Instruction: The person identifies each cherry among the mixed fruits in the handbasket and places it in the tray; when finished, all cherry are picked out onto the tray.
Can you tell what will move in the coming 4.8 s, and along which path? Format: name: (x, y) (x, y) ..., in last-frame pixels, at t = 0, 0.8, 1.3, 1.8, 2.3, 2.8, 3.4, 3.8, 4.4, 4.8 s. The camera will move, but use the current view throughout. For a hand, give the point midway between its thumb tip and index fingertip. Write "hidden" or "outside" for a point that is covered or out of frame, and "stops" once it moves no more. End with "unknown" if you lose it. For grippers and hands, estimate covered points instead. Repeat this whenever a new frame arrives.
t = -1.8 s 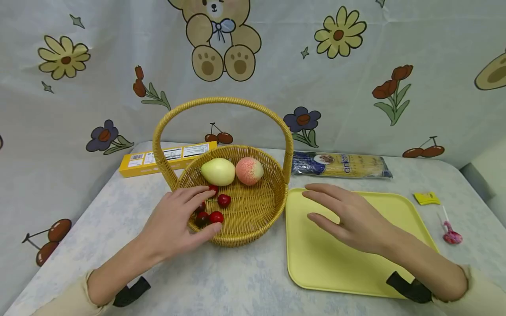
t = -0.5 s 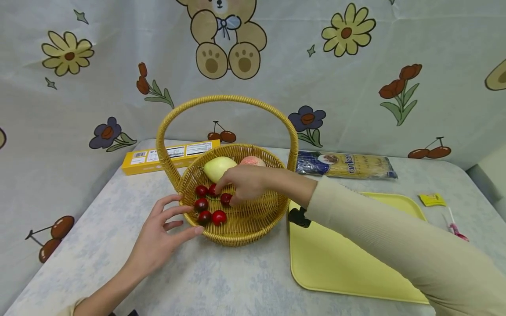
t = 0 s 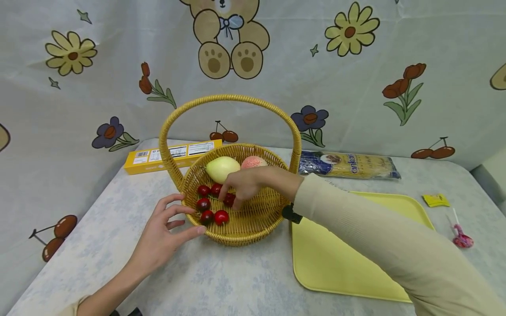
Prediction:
dark red cherry: (229, 200) (230, 202) (236, 197) (274, 200) (316, 206) (320, 213) stops
right hand: (229, 207) (231, 208) (232, 201) (270, 205) (312, 212) (319, 216) (320, 213) (302, 209) (239, 203) (219, 213)

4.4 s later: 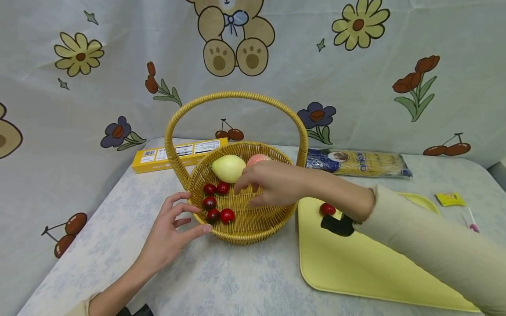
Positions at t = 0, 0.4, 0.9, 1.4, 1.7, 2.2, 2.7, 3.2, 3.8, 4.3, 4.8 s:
bright red cherry: (228, 216) (228, 216) (227, 215) (227, 216) (228, 215) (233, 209) (241, 196) (280, 199) (330, 206) (352, 209) (346, 216)
right hand: (244, 202) (225, 212) (226, 218) (229, 221) (230, 220) (234, 214) (238, 203) (278, 206) (328, 211) (347, 211) (345, 218)

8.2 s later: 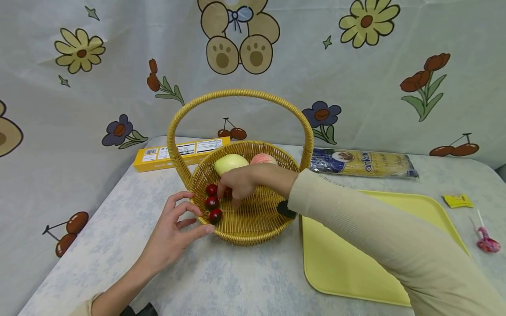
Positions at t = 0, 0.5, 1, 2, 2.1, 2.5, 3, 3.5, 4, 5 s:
dark red cherry: (228, 192) (229, 194) (235, 193) (291, 200) (299, 204) (339, 214) (369, 212) (367, 217) (366, 217) hidden
right hand: (228, 205) (230, 204) (234, 201) (286, 206) (294, 209) (336, 222) (365, 216) (365, 220) (368, 215) (277, 201)

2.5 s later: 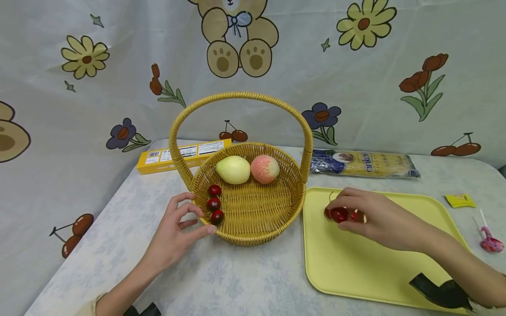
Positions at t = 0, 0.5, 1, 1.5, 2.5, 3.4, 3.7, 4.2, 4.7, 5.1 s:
dark red cherry: (339, 214) (370, 212) (368, 217) stops
red cherry with dark patch: (217, 216) (217, 216) (217, 216) (217, 216) (217, 216) (217, 216) (217, 216) (218, 218) (220, 218) (228, 213)
right hand: (336, 221) (366, 216) (366, 220) (369, 215) (276, 201) (229, 214) (223, 220) (225, 224) (226, 225) (230, 221)

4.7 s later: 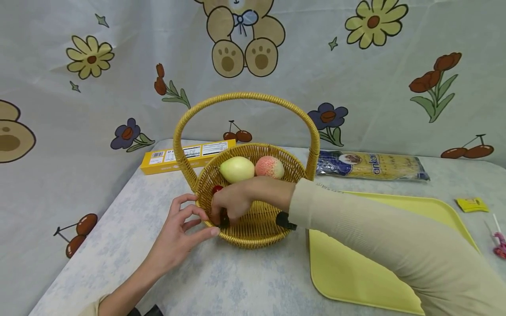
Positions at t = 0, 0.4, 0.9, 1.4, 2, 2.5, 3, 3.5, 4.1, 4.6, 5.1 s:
red cherry with dark patch: (224, 220) (232, 215) (243, 219) (241, 231) (241, 231) (239, 232) (240, 232) (242, 217) (290, 201) (349, 212) (385, 209)
right hand: (230, 227) (235, 223) (244, 225) (253, 218) (243, 226) (245, 240) (243, 240) (241, 224) (289, 204) (346, 216) (384, 211)

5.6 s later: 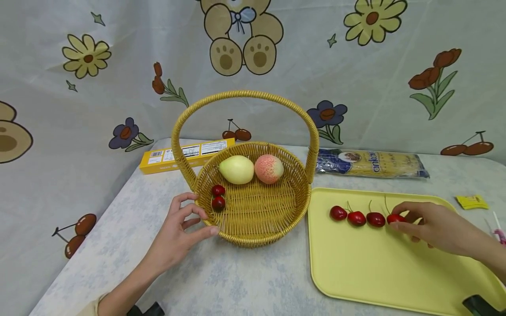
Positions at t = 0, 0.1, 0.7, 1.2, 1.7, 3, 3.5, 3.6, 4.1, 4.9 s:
dark red cherry: (218, 204) (218, 204) (218, 204) (218, 204) (218, 204) (218, 204) (217, 205) (218, 206) (218, 204) (230, 203)
right hand: (394, 222) (393, 223) (398, 217) (377, 218) (323, 214) (225, 205) (221, 213) (221, 215) (221, 212) (232, 211)

